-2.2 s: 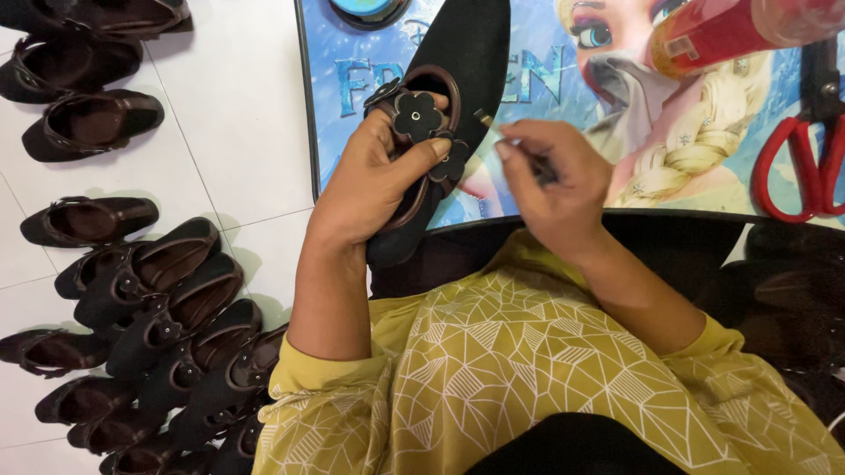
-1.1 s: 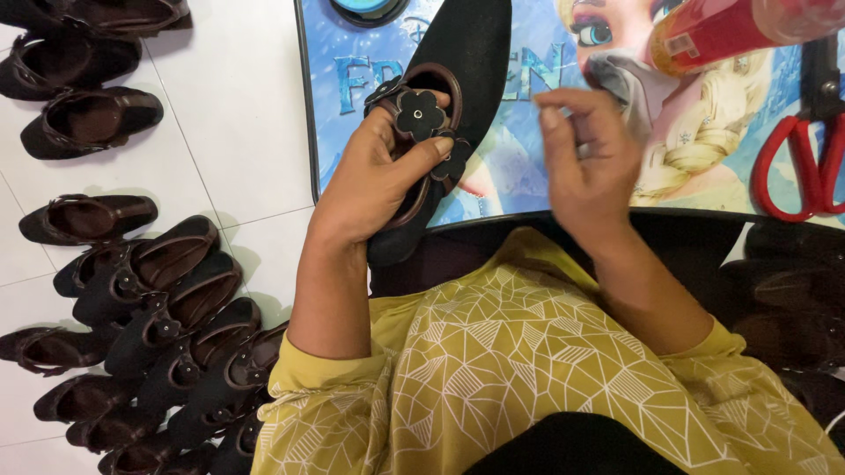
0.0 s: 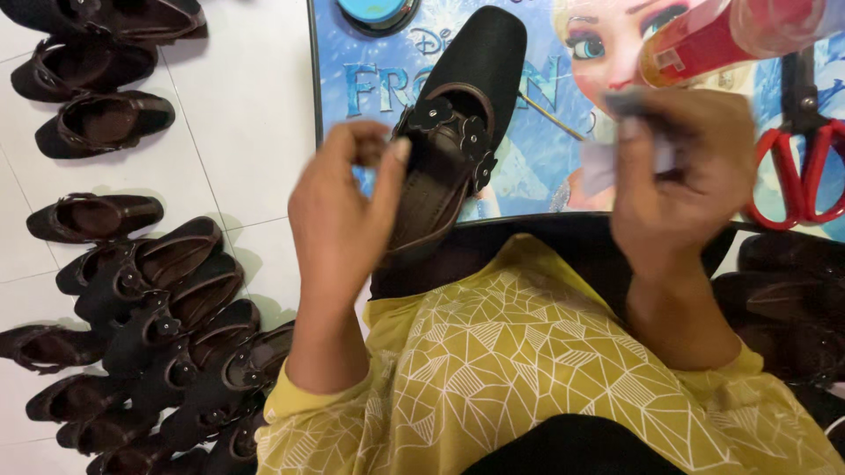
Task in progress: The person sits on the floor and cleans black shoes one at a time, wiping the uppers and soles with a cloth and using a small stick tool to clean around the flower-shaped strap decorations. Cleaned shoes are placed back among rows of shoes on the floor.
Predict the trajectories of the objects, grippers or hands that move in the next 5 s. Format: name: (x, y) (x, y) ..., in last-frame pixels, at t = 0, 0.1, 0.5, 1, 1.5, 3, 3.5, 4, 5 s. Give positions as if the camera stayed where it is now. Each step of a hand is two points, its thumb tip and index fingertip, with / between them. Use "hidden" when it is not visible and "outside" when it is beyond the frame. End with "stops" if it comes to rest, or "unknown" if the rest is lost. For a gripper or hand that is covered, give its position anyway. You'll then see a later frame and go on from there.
black shoe with flower strap: (452, 132) (452, 132) (457, 159) (471, 181) (527, 232) (541, 207) (520, 176) (485, 152) (468, 137)
small grey-white cloth: (627, 145) (572, 145) (492, 166) (536, 193) (577, 175) hidden hidden hidden (528, 244)
plastic bottle with red label: (726, 37) (726, 37) (726, 37) (726, 37) (726, 37) hidden hidden (689, 47) (689, 47)
left hand: (399, 153)/(383, 145) (388, 113)/(369, 95) (363, 129)/(392, 109) (414, 132)/(453, 94) (533, 257)/(538, 142) (494, 227)/(515, 172) (494, 243)/(478, 139) (474, 170)/(440, 107) (422, 114)/(421, 79)
right hand: (627, 120)/(626, 111) (554, 136)/(552, 125) (502, 168)/(497, 146) (538, 191)/(534, 168) (601, 195)/(580, 169) unknown

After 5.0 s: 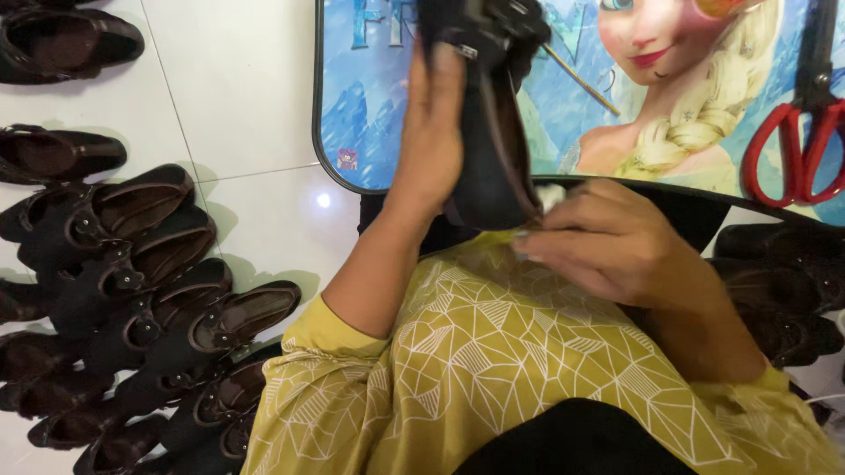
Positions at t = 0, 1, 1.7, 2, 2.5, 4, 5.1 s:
black shoe with flower strap: (486, 86) (504, 67) (461, 70) (465, 81) (471, 84) (449, 80) (444, 80)
thin wooden stick tool: (580, 79) (580, 79) (580, 79) (657, 105) (539, 175) (600, 115) (790, 21)
small grey-white cloth: (545, 205) (557, 117) (636, 63) (689, 91) stops
left hand: (441, 49)/(439, 16) (437, 59)/(535, 63) (429, 60)/(416, 25) (443, 57)/(411, 5) (447, 61)/(413, 13) (417, 117)/(414, 53) (422, 119)/(336, 85)
right hand: (539, 244)/(530, 228) (548, 147)/(551, 135) (598, 82)/(610, 57) (619, 95)/(626, 89) (561, 183)/(549, 171) (590, 134)/(601, 113) (736, 58)/(746, 34)

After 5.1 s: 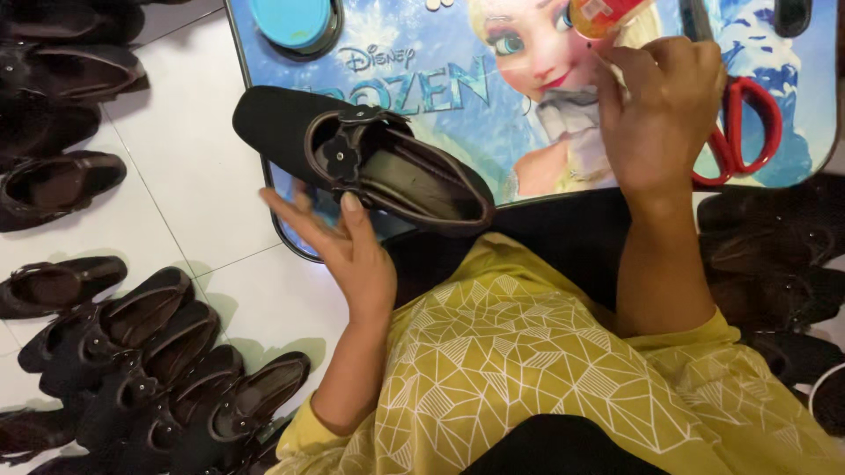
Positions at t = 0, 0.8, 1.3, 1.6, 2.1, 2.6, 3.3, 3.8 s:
black shoe with flower strap: (363, 158) (358, 164) (374, 187) (386, 192) (399, 194) stops
thin wooden stick tool: (610, 63) (580, 96) stops
small grey-white cloth: (574, 125) (586, 212) (474, 217) (449, 215) (452, 222) (441, 216) (467, 223) (433, 240)
left hand: (350, 197)/(272, 185) (330, 168)/(321, 154) (385, 202)/(384, 196) (393, 210)/(403, 197) (405, 221)/(416, 205) (413, 223)/(420, 206) (414, 221)/(419, 205) (409, 211)/(418, 202)
right hand: (610, 80)/(608, 62) (590, 178)/(579, 167) (462, 196)/(453, 178) (441, 201)/(432, 185) (442, 210)/(431, 193) (437, 210)/(435, 197) (443, 219)/(443, 209) (439, 232)/(441, 224)

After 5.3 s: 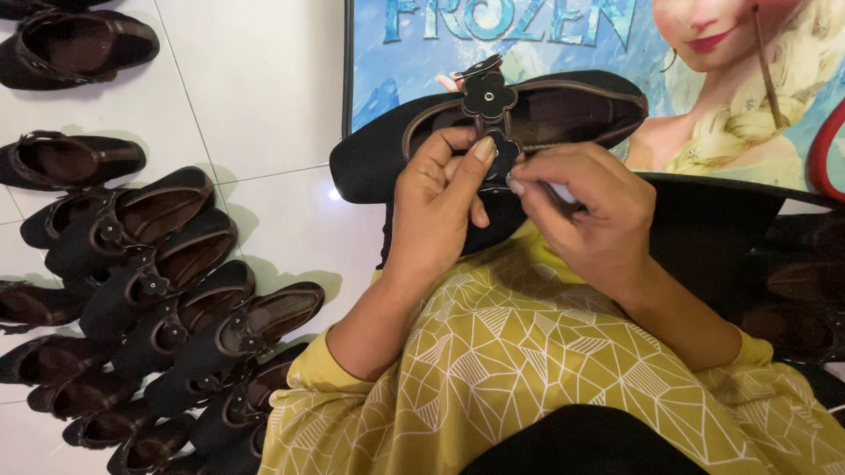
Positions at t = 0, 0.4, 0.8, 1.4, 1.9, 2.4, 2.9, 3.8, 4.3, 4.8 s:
small grey-white cloth: (554, 191) (576, 193) (567, 189) (541, 172) hidden hidden hidden (510, 190) (521, 182) (523, 173)
left hand: (483, 148)/(491, 144) (488, 148)/(497, 158) (490, 148)/(498, 162) (502, 178)/(505, 160) (502, 187)/(508, 166) (506, 186)/(510, 163) (504, 185)/(510, 159) (487, 138)/(478, 112) (486, 134)/(484, 113) (491, 134)/(486, 112)
right hand: (523, 182)/(525, 169) (552, 171)/(560, 164) (556, 166)/(565, 161) (516, 149)/(519, 137) (528, 165)/(507, 158) (524, 169)/(503, 155) (533, 168)/(517, 153) (512, 187)/(506, 179) (495, 193)/(490, 191) (502, 191)/(495, 183)

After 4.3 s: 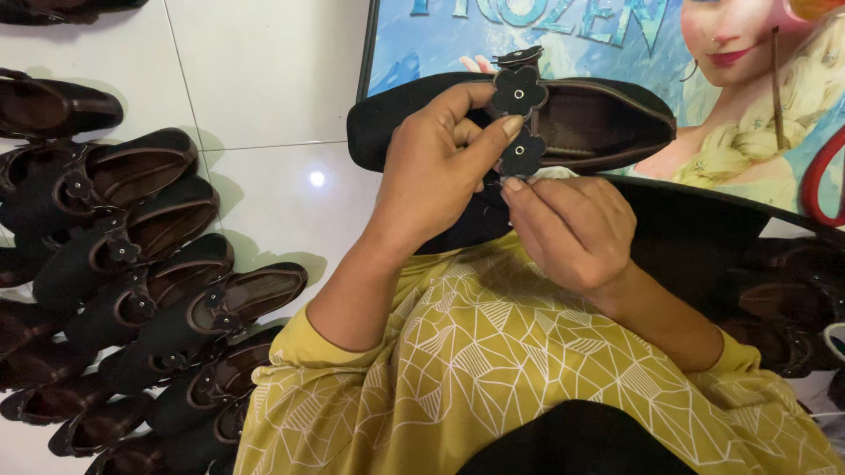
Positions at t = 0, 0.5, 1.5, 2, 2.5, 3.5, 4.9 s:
black shoe with flower strap: (512, 123) (515, 119) (518, 117) (520, 129) (536, 135) (539, 89) (239, 148)
small grey-white cloth: (544, 175) (548, 167) (533, 189) (653, 203) (638, 173) (648, 178) (533, 206)
left hand: (514, 123)/(511, 103) (518, 124)/(513, 102) (511, 128)/(504, 103) (511, 153)/(513, 131) (521, 169)/(517, 146) (394, 165)/(380, 142) (262, 155)/(300, 107)
right hand: (515, 185)/(513, 181) (522, 184)/(519, 174) (572, 182)/(576, 176) (700, 162)/(704, 152) (660, 131)/(663, 112) (585, 186)/(593, 172) (541, 150)/(536, 146)

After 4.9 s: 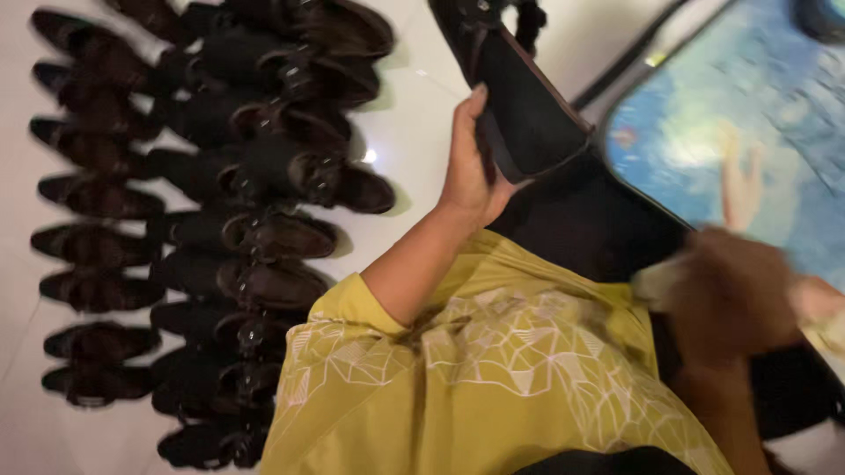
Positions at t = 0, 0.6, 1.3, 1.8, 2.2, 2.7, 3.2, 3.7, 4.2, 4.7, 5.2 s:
black shoe with flower strap: (508, 73) (325, 122) (332, 108) (332, 108) (332, 108) hidden hidden hidden hidden hidden hidden
small grey-white cloth: (657, 281) (781, 224) (745, 244) (719, 283) (712, 280) (728, 266) outside outside outside outside outside
black shoe with flower strap: outside outside outside outside outside outside outside outside (759, 194) (842, 215) outside
left hand: (479, 95)/(528, 83) (341, 137)/(351, 116) (413, 141)/(397, 166) outside outside (455, 51)/(425, 29) (709, 279)/(742, 257) (805, 195)/(830, 165) outside outside outside
right hand: (701, 243)/(703, 236) (817, 205)/(811, 189) (784, 226)/(782, 216) (752, 261)/(760, 252) (746, 259)/(757, 250) (768, 261)/(772, 245) outside outside unknown

